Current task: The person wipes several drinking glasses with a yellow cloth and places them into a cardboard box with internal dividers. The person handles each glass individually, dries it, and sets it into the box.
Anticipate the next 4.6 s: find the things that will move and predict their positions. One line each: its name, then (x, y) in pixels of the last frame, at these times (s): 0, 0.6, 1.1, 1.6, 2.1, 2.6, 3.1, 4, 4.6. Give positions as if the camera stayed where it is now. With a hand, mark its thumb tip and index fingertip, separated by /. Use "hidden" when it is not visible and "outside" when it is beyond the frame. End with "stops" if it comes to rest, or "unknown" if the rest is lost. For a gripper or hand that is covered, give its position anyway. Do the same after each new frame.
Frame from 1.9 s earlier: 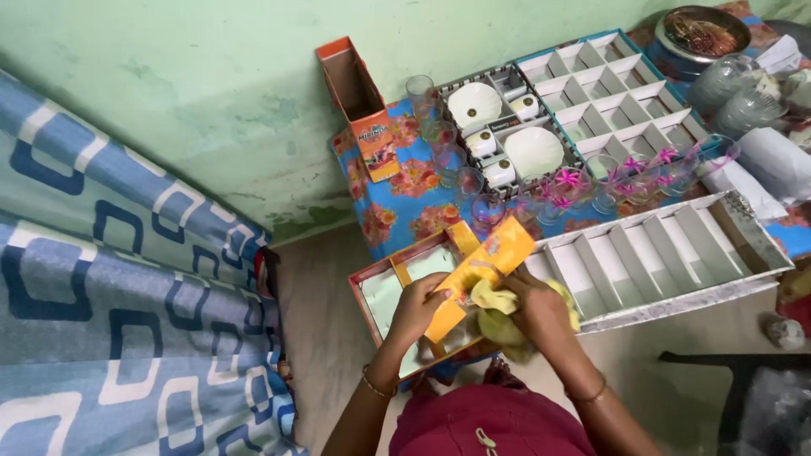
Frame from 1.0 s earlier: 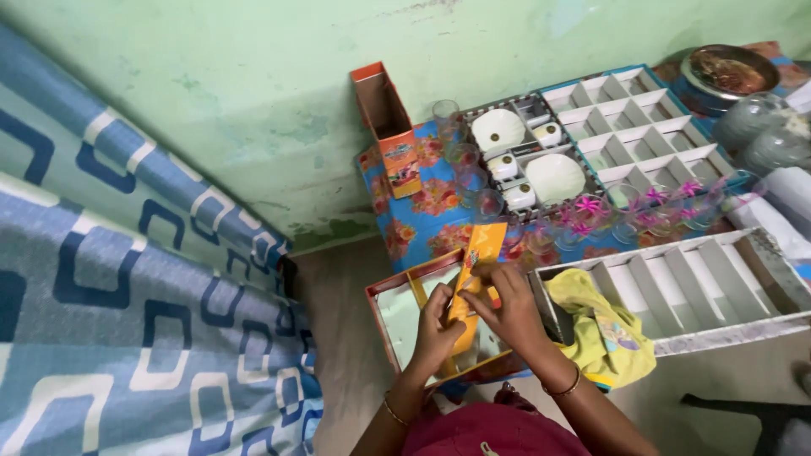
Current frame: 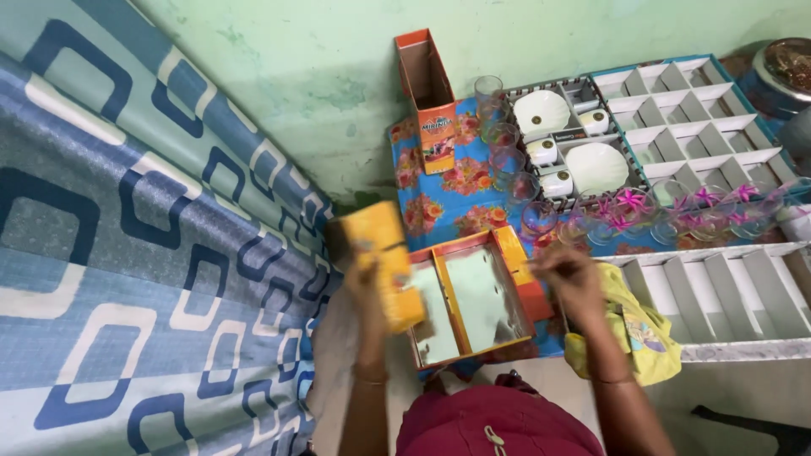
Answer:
yellow two-slot cardboard divider: (383, 267) (416, 282) (445, 290) (469, 276) (466, 276) (464, 274) (467, 281) (444, 277) (472, 278)
left hand: (376, 258)/(381, 251) (424, 256)/(426, 263) (443, 260)/(452, 269) (477, 290)/(470, 271) (481, 292)/(475, 269) (478, 280)/(471, 255) (473, 284)/(478, 276) (466, 288)/(455, 268) (492, 293)/(490, 278)
right hand: (532, 268)/(540, 270) (496, 341)/(491, 332) (463, 322)/(462, 307) (489, 297)/(492, 287) (500, 293)/(496, 292) (492, 295)/(489, 284) (490, 296)/(491, 295) (547, 269)/(546, 259) (519, 300)/(514, 287)

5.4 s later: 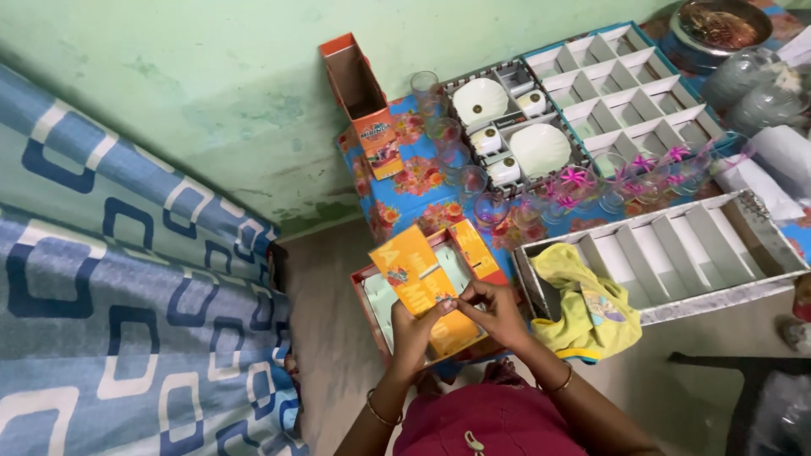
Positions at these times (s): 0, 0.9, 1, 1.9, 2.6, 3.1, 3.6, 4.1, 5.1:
yellow cloth: (587, 307) (449, 286) (450, 278) (418, 337) (598, 293) (617, 306) (606, 302) (596, 306) (596, 306)
yellow two-slot cardboard divider: (427, 290) (439, 227) (418, 229) (347, 256) (392, 261) (421, 272) (389, 262) (367, 300) (391, 303)
left hand: (448, 304)/(447, 295) (435, 280)/(450, 266) (421, 279)/(441, 269) (361, 285)/(363, 264) (377, 292)/(375, 285) (403, 292)/(401, 283) (378, 287)/(375, 276) (369, 311)/(360, 290) (394, 314)/(395, 299)
right hand: (460, 302)/(463, 304) (452, 313)/(458, 275) (432, 321)/(434, 287) (431, 318)/(407, 302) (617, 266)/(618, 265) (552, 282)/(559, 267) (527, 272)/(525, 254) (476, 283)/(492, 248) (500, 261)/(493, 271)

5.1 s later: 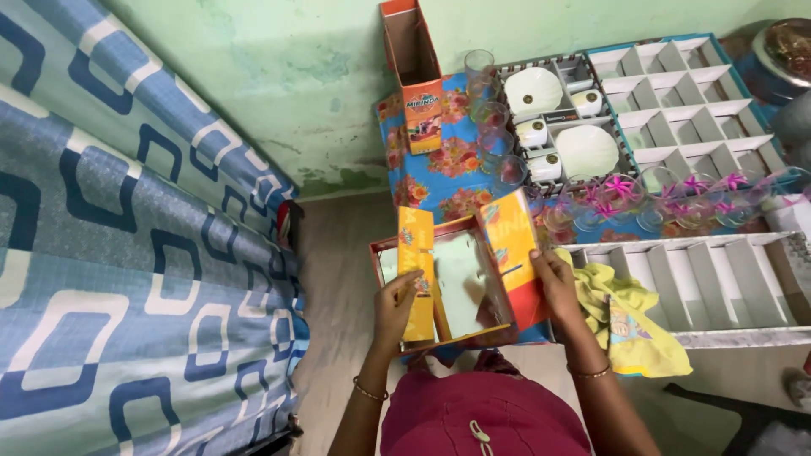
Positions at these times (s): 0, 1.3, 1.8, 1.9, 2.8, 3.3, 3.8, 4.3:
yellow two-slot cardboard divider: (416, 274) (462, 238) (463, 272) (450, 265) (399, 263) (390, 265) (398, 272) (390, 267)
yellow and red cardboard divider: (517, 258) (466, 279) (500, 262) (508, 276) (468, 250) (469, 240) (464, 246) (461, 250)
left hand: (417, 285)/(420, 271) (452, 273)/(435, 292) (461, 274)/(466, 277) (452, 274)/(454, 265) (412, 300)/(399, 265) (398, 289)/(387, 253) (395, 289)/(392, 255) (389, 276)/(386, 256)
right hand: (535, 252)/(524, 260) (531, 346)/(539, 346) (497, 308)/(504, 264) (525, 297)/(510, 281) (472, 275)/(479, 261) (478, 263)/(486, 242) (470, 277)/(475, 266) (468, 283)/(474, 279)

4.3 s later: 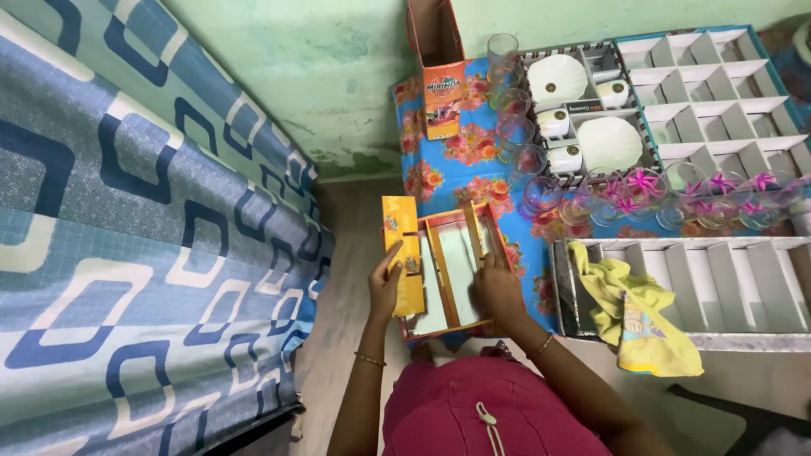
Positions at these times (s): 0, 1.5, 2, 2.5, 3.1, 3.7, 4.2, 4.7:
yellow two-slot cardboard divider: (403, 255) (388, 242) (396, 240) (415, 248) (415, 242) (410, 249) (414, 238) (426, 234)
yellow and red cardboard divider: (475, 241) (438, 267) (478, 247) (476, 248) (485, 246) (491, 247) (474, 265) (478, 265)
left hand: (401, 263)/(399, 243) (379, 282)/(393, 257) (403, 271)/(399, 240) (451, 281)/(420, 247) (430, 286)/(419, 240) (431, 287)/(412, 249) (428, 273)/(419, 235) (431, 266)/(429, 230)
right hand: (481, 275)/(486, 270) (467, 263)/(453, 259) (477, 273)/(484, 264) (476, 276)/(487, 261) (483, 275)/(496, 256) (485, 275)/(500, 244) (478, 289)/(484, 276) (479, 290)/(486, 266)

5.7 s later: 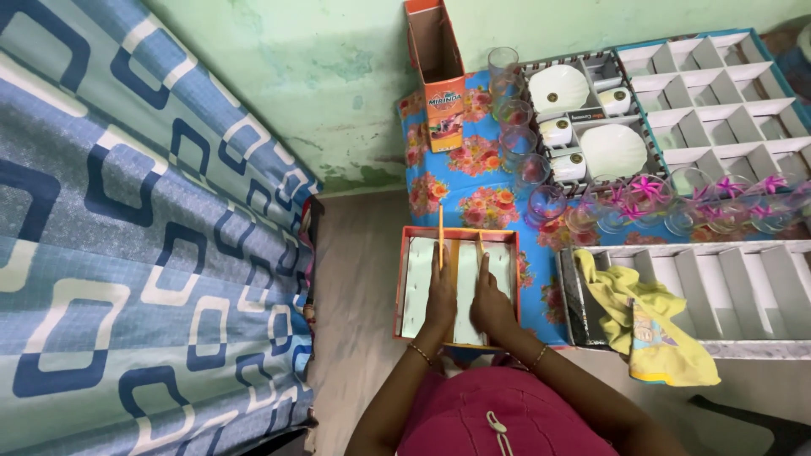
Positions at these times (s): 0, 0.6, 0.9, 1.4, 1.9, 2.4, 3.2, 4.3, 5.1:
yellow two-slot cardboard divider: (441, 248) (416, 261) (457, 277) (462, 261) (449, 270) (440, 266) (439, 265) (444, 270) (443, 272)
yellow and red cardboard divider: (482, 270) (468, 291) stops
left hand: (446, 286)/(443, 247) (409, 271)/(386, 241) (449, 285)/(454, 261) (453, 302)/(425, 284) (430, 303)/(429, 293) (433, 309)/(409, 284) (427, 303)/(417, 297) (430, 300)/(410, 283) (432, 296)/(427, 300)
right hand: (477, 299)/(494, 256) (487, 275)/(488, 253) (475, 273)/(473, 240) (502, 266)/(503, 252) (489, 275)/(486, 264) (476, 275)/(474, 266) (472, 274)/(471, 265) (487, 276)/(469, 259) (480, 282)/(464, 264)

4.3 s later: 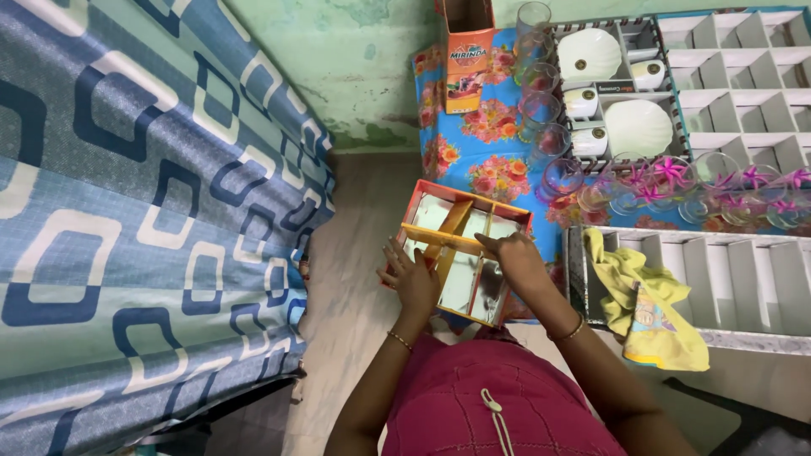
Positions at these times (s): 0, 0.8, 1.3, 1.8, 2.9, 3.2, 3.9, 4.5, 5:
yellow and red cardboard divider: (480, 263) (480, 263) (480, 263) (480, 263) (482, 243) (477, 244) (472, 253) (477, 247) (477, 247)
left hand: (433, 270)/(414, 251) (436, 266)/(429, 270) (435, 268)/(430, 269) (436, 270)/(431, 271) (476, 284)/(470, 258) (467, 282)/(463, 261) (464, 281)/(463, 257) (433, 249)/(417, 218) (433, 254)/(423, 224)
right hand: (496, 250)/(479, 232) (488, 256)/(474, 237) (497, 264)/(471, 241) (498, 262)/(472, 241) (485, 271)/(466, 244) (480, 269)/(468, 250) (478, 264)/(475, 252) (454, 267)/(447, 239) (455, 275)/(445, 246)

